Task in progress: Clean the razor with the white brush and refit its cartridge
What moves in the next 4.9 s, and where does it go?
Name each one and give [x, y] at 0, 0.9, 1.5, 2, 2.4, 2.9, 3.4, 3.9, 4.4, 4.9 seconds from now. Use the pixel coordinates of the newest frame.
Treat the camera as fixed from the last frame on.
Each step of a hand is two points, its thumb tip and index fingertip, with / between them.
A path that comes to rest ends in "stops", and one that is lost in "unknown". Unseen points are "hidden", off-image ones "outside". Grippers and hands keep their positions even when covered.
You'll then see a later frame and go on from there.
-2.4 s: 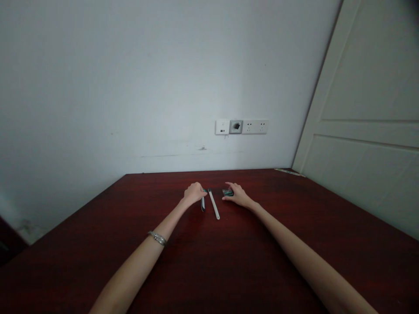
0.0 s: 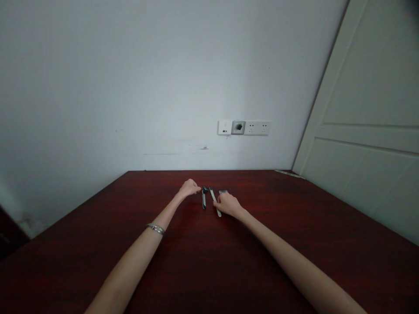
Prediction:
grey and black razor handle: [204, 200] [204, 200] [204, 200] [204, 200] [204, 199] [202, 193] [215, 185] [222, 188] [220, 190] [217, 196]
small dark razor cartridge: [205, 189] [205, 189] [205, 189] [205, 189] [205, 190] [204, 182] [218, 174] [222, 173] [216, 176] [211, 183]
left hand: [200, 189]/[198, 193] [195, 186]/[194, 192] [195, 188]/[195, 195] [200, 191]/[197, 197] [208, 200]/[201, 200] [204, 193]/[201, 196] [216, 188]/[213, 194] [218, 190]/[214, 195] [204, 172]/[208, 178] [205, 172]/[218, 177]
right hand: [215, 203]/[219, 206] [233, 188]/[235, 190] [240, 192]/[240, 190] [240, 192]/[240, 191] [240, 192]/[240, 191] [240, 191]/[240, 189] [220, 183]/[216, 184] [220, 182]/[219, 184] [218, 180]/[217, 185] [213, 182]/[213, 193]

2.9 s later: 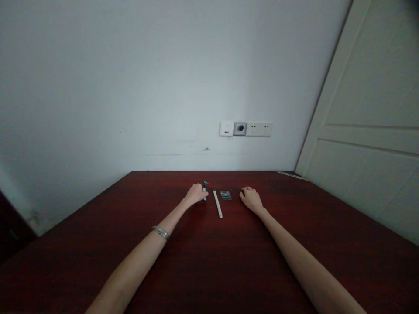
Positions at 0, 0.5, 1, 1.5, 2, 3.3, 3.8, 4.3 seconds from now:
grey and black razor handle: [204, 194] [217, 186] [223, 188] [222, 190] [218, 196] [219, 197] [223, 195] [223, 195]
small dark razor cartridge: [206, 182] [220, 175] [223, 174] [218, 176] [213, 183] [212, 187] [200, 191] [199, 195]
left hand: [206, 194]/[203, 196] [218, 188]/[215, 195] [220, 191]/[216, 196] [206, 173]/[210, 179] [207, 173]/[219, 178] [209, 178]/[221, 181] [200, 183]/[207, 185] [196, 180]/[204, 183]
right hand: [242, 192]/[242, 190] [222, 183]/[217, 185] [222, 182]/[221, 184] [219, 181]/[219, 186] [215, 183]/[215, 193] [214, 185]/[216, 195] [220, 182]/[218, 191] [219, 182]/[219, 191]

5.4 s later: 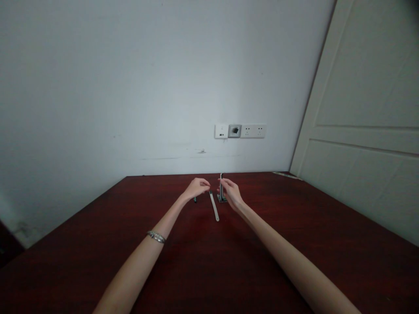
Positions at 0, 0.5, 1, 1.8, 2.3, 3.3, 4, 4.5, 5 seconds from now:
grey and black razor handle: [221, 187] [215, 188] [207, 185] [203, 182] [205, 184] stops
white toothbrush: [215, 207] [215, 207] [214, 205] [223, 178] stops
left hand: [210, 188]/[210, 188] [219, 196]/[220, 195] [208, 191]/[209, 191] [203, 187]/[206, 184] [205, 187]/[208, 184] [207, 191]/[208, 189] [206, 188]/[206, 185] [207, 191]/[208, 188] [206, 192]/[208, 189]
right hand: [220, 180]/[219, 180] [214, 185]/[215, 185] [211, 204]/[215, 200] [229, 185]/[224, 176] [234, 186]/[222, 176] stops

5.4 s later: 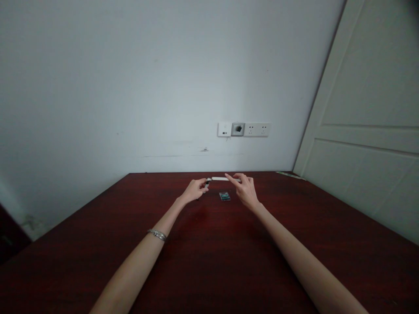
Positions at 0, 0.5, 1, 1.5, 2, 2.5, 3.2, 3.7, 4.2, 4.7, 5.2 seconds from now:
right hand: [238, 184]/[226, 174] [237, 183]/[226, 174] [237, 184]/[225, 174] [238, 183]/[226, 174] [239, 182]/[233, 170] [232, 185]/[220, 175] [236, 183]/[225, 174] [235, 183]/[225, 174] [232, 184]/[221, 176] [229, 181]/[224, 171] [224, 185]/[218, 176]

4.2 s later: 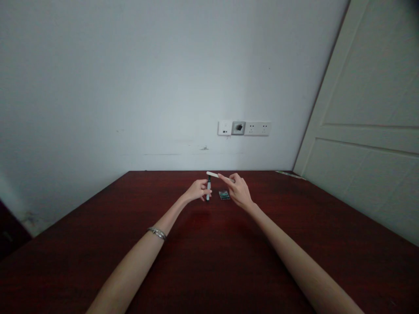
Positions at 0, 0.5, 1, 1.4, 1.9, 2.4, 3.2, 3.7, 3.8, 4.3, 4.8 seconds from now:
white toothbrush: [219, 176] [224, 173] [219, 177] [217, 176] [218, 176] [220, 176] [220, 176] [218, 181] [217, 182] stops
left hand: [212, 192]/[211, 189] [210, 187]/[210, 183] [209, 188]/[210, 181] [207, 186]/[207, 183] [209, 187]/[205, 185] [209, 186]/[205, 184] [206, 183]/[207, 179] [209, 185]/[209, 183] stops
right hand: [231, 183]/[221, 175] [228, 180]/[224, 170] [223, 184]/[218, 175] [222, 183]/[216, 174] [223, 183]/[218, 173] [225, 185]/[221, 175] [224, 177]/[220, 184] [217, 180]/[215, 177] [216, 181]/[214, 180] [216, 186]/[213, 183] [217, 184]/[214, 181]

